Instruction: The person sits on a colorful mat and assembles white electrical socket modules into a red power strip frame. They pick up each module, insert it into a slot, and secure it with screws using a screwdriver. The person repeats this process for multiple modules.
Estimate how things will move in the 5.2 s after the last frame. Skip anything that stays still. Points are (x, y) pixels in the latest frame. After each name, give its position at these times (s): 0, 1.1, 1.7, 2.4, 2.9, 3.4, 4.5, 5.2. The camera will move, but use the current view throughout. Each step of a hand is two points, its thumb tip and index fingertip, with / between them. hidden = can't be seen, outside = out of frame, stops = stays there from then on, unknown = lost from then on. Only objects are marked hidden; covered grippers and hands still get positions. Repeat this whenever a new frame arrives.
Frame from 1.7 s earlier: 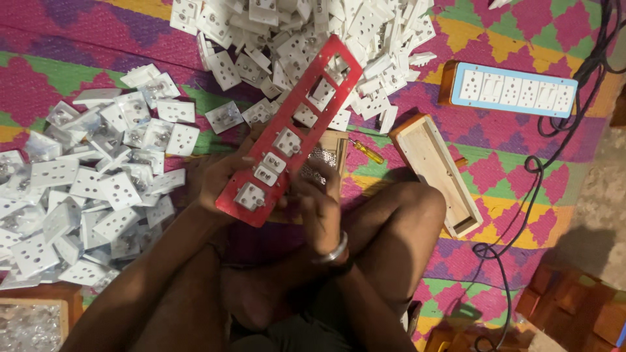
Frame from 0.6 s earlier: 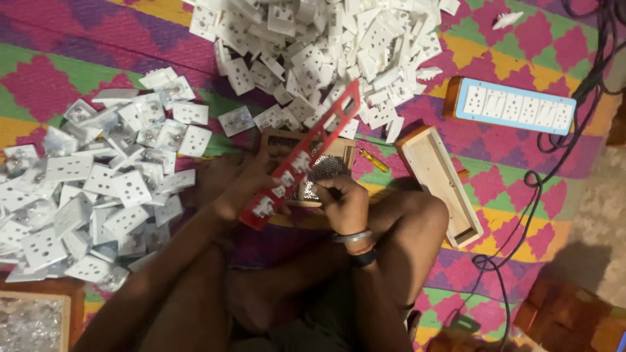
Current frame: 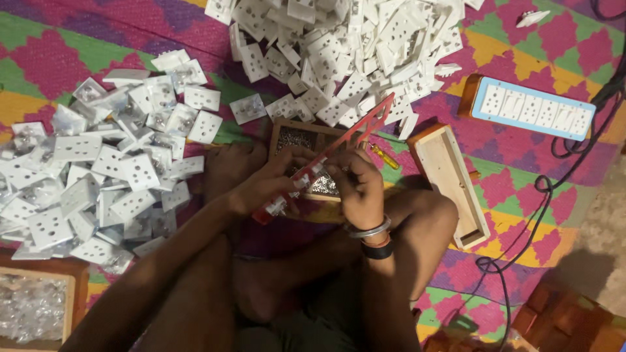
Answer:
right hand: (329, 169)/(328, 166) (322, 164)/(331, 167) (320, 169)/(328, 167) (322, 173)/(328, 174) (329, 161)/(333, 162) (320, 171)/(324, 171) (316, 170)/(323, 167) (330, 156)/(331, 162)

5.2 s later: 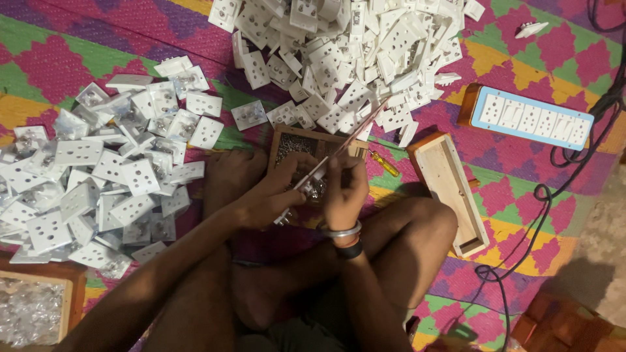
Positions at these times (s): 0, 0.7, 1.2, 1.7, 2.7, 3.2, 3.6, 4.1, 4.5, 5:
red power strip frame: (327, 160) (300, 137) (295, 128) (301, 136) (314, 160) (318, 158) (316, 163) (319, 163) (321, 160) (329, 144)
left hand: (301, 198)/(317, 163) (278, 177)/(286, 135) (264, 171)/(274, 130) (271, 181)/(284, 141) (287, 196)/(303, 162) (288, 197)/(303, 163) (287, 199)/(305, 164) (290, 199)/(307, 168) (290, 199)/(308, 164) (288, 198)/(299, 143)
right hand: (334, 159)/(335, 165) (326, 193)/(334, 182) (330, 188)/(331, 182) (320, 190)/(322, 175) (320, 174)/(317, 168) (320, 173)/(319, 167) (311, 176)/(317, 174) (327, 160)/(335, 168) (328, 164)/(340, 171) (354, 163)/(349, 166)

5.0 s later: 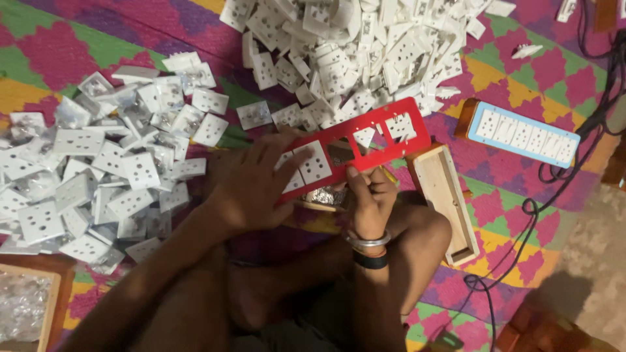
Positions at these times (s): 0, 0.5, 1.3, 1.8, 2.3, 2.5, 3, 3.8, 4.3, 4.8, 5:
red power strip frame: (331, 154) (241, 120) (258, 149) (262, 153) (261, 144) (257, 141) (258, 146) (264, 153) stops
white socket module: hidden hidden (298, 151) (281, 149) stops
left hand: (289, 204)/(304, 152) (239, 164)/(199, 119) (252, 168)/(234, 123) (257, 173)/(237, 125) (258, 168)/(236, 122) (263, 162)/(229, 119) (263, 167)/(233, 125) (259, 179)/(240, 129) (258, 185)/(246, 132) stops
right hand: (353, 173)/(348, 177) (329, 92)/(348, 81) (293, 159)/(293, 136) (287, 152)/(300, 138) (295, 157)/(299, 150) (288, 180)/(293, 175) (289, 184)/(294, 177) (312, 194)/(311, 197) (292, 206)/(292, 201) (322, 169)/(317, 163) (305, 167)/(303, 167)

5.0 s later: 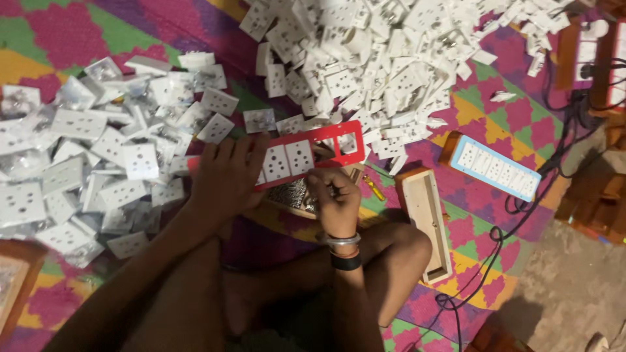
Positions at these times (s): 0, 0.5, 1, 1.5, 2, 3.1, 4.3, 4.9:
red power strip frame: (277, 161) (274, 163) (275, 154) (272, 154) (278, 171) (281, 171) (307, 172) (321, 140)
left hand: (263, 185)/(262, 132) (264, 181)/(257, 135) (268, 179)/(255, 130) (272, 180)/(253, 132) (261, 192)/(267, 141) (265, 192)/(270, 143) (293, 201)/(327, 183) (305, 174)/(325, 131)
right hand: (313, 176)/(311, 175) (302, 173)/(302, 170) (308, 166)/(313, 175) (293, 185)/(294, 183) (314, 163)/(313, 161) (306, 158)/(316, 150) (372, 167)/(358, 177) (354, 172)/(349, 180)

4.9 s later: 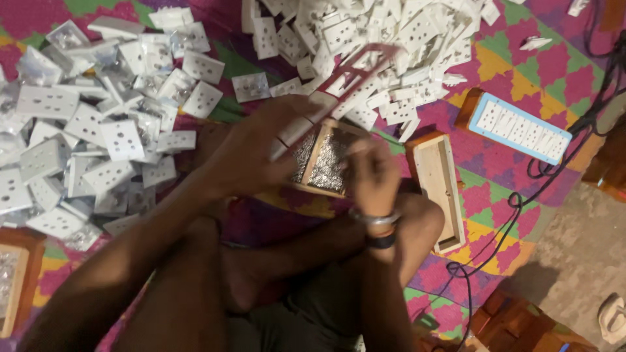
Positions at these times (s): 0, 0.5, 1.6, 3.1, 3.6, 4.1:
red power strip frame: (311, 115) (282, 126) (286, 134) (284, 140) (292, 132) (282, 157)
left hand: (294, 157)/(315, 104) (261, 146)/(285, 94) (264, 158)/(291, 109) (262, 161)/(289, 111) (264, 157)/(290, 107) (344, 142)/(371, 103)
right hand: (356, 146)/(351, 155) (318, 175)/(320, 170) (323, 134)/(318, 133) (319, 140)/(321, 130) (319, 135)/(324, 130) (300, 155)/(309, 151)

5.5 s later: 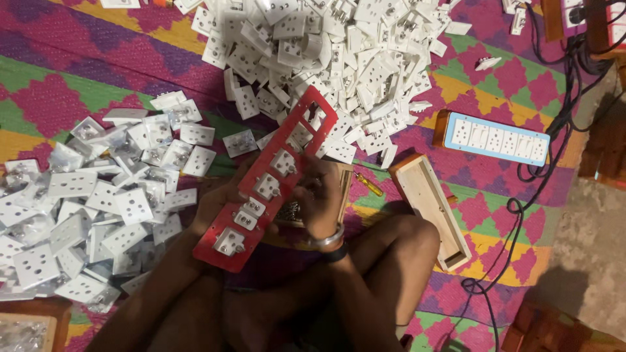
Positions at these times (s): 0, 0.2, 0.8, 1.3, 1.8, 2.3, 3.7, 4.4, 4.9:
left hand: (246, 199)/(266, 159) (244, 197)/(264, 159) (240, 194)/(259, 152) (245, 198)/(262, 158) (251, 203)/(272, 162) (253, 204)/(273, 164) (246, 199)/(272, 167) (241, 201)/(268, 167) (243, 203)/(268, 177)
right hand: (296, 190)/(304, 163) (290, 207)/(294, 174) (313, 216)/(314, 198) (313, 206)/(313, 200) (304, 182)/(300, 183) (301, 182)/(299, 182) (298, 184)/(302, 179) (287, 212)/(297, 180) (292, 210)/(306, 177)

